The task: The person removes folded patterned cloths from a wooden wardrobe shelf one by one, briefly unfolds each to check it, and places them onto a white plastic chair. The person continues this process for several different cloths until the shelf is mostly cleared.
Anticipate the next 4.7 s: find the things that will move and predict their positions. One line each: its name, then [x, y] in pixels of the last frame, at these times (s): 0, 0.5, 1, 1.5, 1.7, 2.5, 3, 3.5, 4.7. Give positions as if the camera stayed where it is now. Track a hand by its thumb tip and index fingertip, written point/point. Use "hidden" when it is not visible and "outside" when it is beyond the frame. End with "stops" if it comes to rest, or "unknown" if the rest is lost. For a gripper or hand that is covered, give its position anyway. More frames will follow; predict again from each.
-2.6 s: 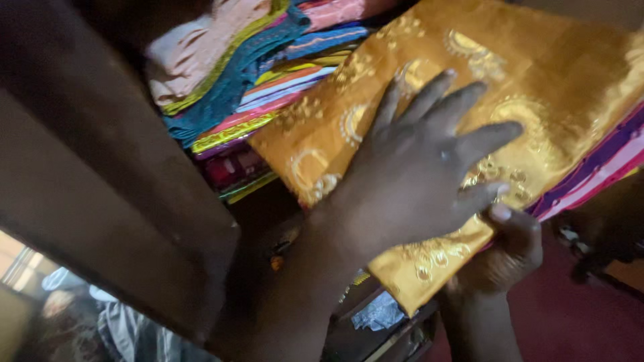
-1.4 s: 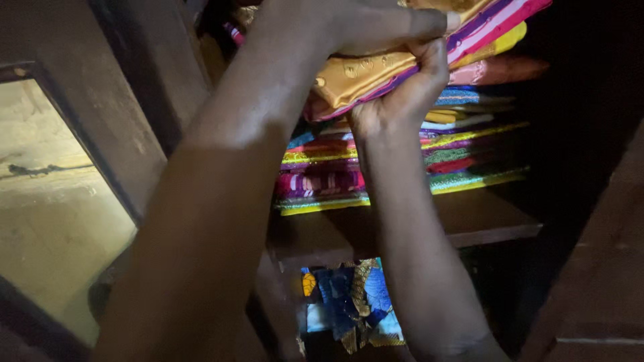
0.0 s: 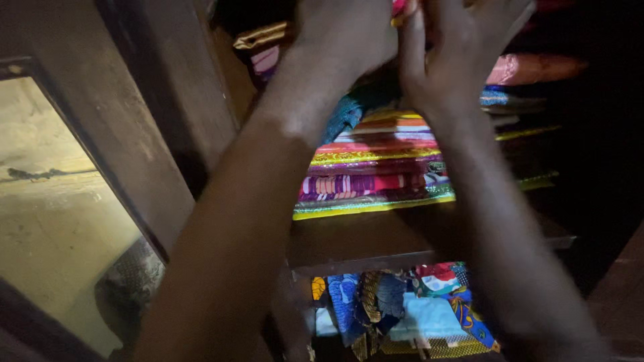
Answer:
stack of folded cloths with gold satin top: [387, 20] [395, 49] [408, 18] outside outside outside hidden hidden hidden
left hand: [397, 26]/[380, 7] [393, 52]/[382, 23] [394, 48]/[364, 37] [417, 76]/[384, 26] [464, 92]/[431, 36] [440, 108]/[425, 76] [413, 139]/[416, 121] [432, 207]/[431, 205] [378, 196]/[382, 196]
right hand: [416, 17]/outside [398, 59]/[406, 24] [422, 55]/[445, 35] outside outside outside [607, 199]/[594, 192] [462, 222]/[459, 220] [465, 185]/[465, 175]

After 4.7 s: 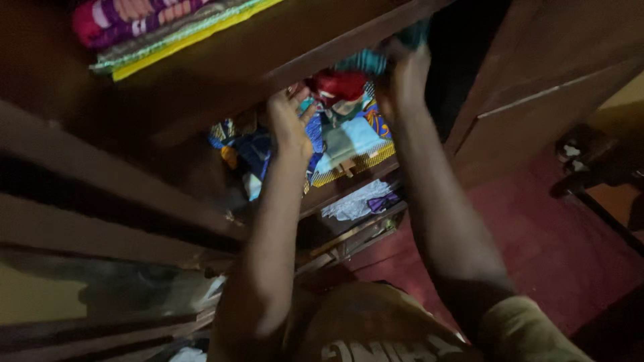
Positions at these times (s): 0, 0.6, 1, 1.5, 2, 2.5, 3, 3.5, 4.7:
teal and black patterned cloth: [374, 58] [365, 115] [350, 146] [367, 171] [407, 201] [458, 264] outside outside outside
left hand: [285, 81]/[294, 77] [327, 119]/[328, 116] [303, 156]/[312, 149] [306, 179]/[316, 179] [357, 188]/[373, 187] [427, 232]/[438, 233] [498, 359]/outside outside [507, 333]/[496, 298]
right hand: [393, 42]/[394, 26] [353, 187]/[358, 175] [409, 153]/[435, 118] [421, 158]/[397, 141] [481, 206]/[454, 184] [557, 323]/[530, 287] outside outside outside

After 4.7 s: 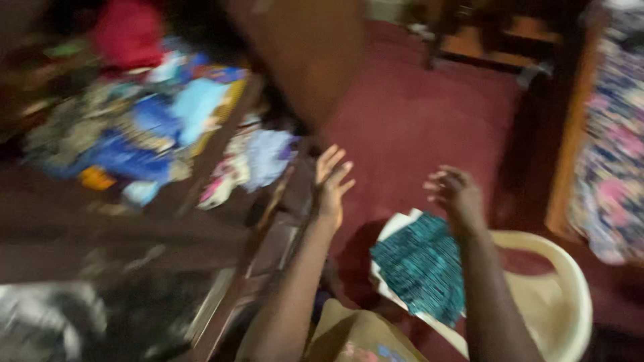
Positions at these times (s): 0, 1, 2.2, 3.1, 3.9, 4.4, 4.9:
red and green patterned cloth: hidden hidden [326, 180] [430, 267] [428, 284] stops
left hand: [342, 168]/[331, 151] [44, 217]/[45, 210] [201, 186]/[245, 163] [441, 262]/[438, 246] [398, 225]/[377, 205] [245, 178]/[234, 168] [76, 185]/[78, 180]
right hand: [443, 175]/[438, 169] [29, 152]/[18, 143] [338, 175]/[331, 171] [486, 285]/[475, 269] [465, 254]/[474, 243] [343, 179]/[344, 162] [151, 141]/[155, 131]

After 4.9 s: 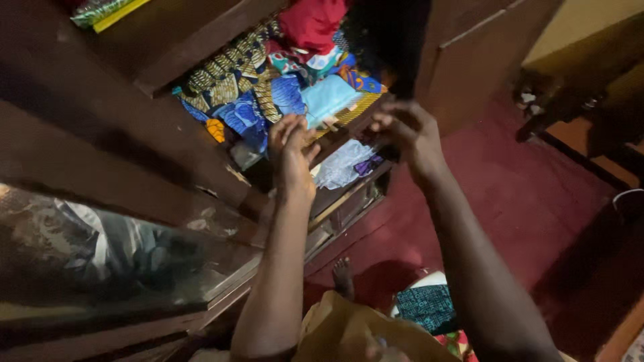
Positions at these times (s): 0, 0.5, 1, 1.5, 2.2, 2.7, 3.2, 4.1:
brown cloth with green leaf print: hidden hidden hidden [246, 80] [263, 105] [317, 135] [355, 158] [427, 215]
left hand: [302, 121]/[292, 115] [228, 11]/[237, 8] outside [253, 71]/[262, 61] [249, 122]/[254, 116] [276, 152]/[279, 139] [306, 167]/[312, 159] [453, 196]/[458, 188]
right hand: [387, 116]/[385, 107] [305, 33]/[302, 24] [332, 30]/[326, 21] [378, 46]/[370, 50] [366, 75]/[359, 70] [381, 95]/[372, 92] [381, 106]/[371, 96] [548, 215]/[570, 204]

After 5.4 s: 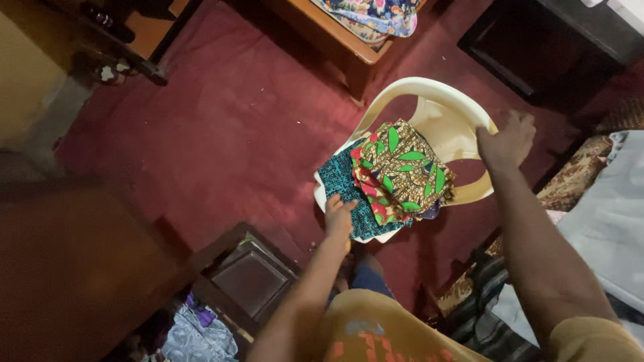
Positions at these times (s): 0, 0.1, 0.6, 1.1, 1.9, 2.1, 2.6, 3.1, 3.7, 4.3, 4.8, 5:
white plastic chair: [433, 136] [430, 135] [425, 140] [420, 128] [395, 89] [404, 97] stops
left hand: [358, 202]/[340, 194] [347, 197]/[333, 192] [330, 190]/[330, 191] [324, 182]/[320, 184] [307, 175]/[309, 179] [304, 201]/[296, 201] outside/[130, 355] outside outside outside outside outside
right hand: [476, 130]/[497, 116] [470, 129]/[491, 116] [449, 111]/[470, 114] [436, 90]/[452, 91] [405, 62]/[423, 47] [388, 78]/[405, 48] [186, 235]/[174, 202] outside outside outside outside outside

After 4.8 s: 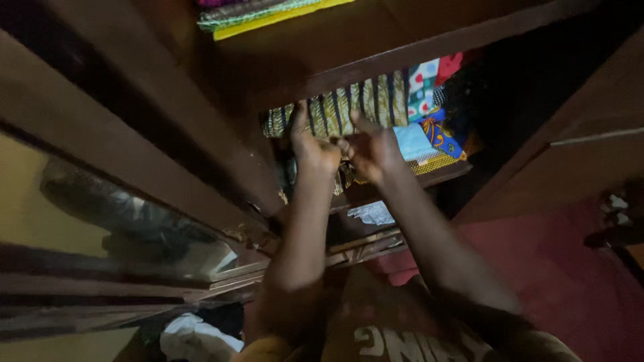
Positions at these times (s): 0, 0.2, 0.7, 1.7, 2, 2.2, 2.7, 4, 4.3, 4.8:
navy chevron-striped cloth with turquoise cloth: [347, 106] [346, 129] [410, 212] outside outside outside outside hidden hidden hidden
left hand: [300, 105]/[318, 102] [300, 140]/[310, 131] [358, 219]/[361, 203] [603, 356]/[596, 336] outside outside outside [401, 144]/[393, 139] [379, 72]/[381, 70] [380, 49]/[386, 47]
right hand: [360, 108]/[355, 108] [438, 133]/[385, 132] [456, 214]/[411, 194] outside outside outside outside [474, 109]/[479, 88] [443, 45]/[441, 44] [463, 53]/[448, 55]

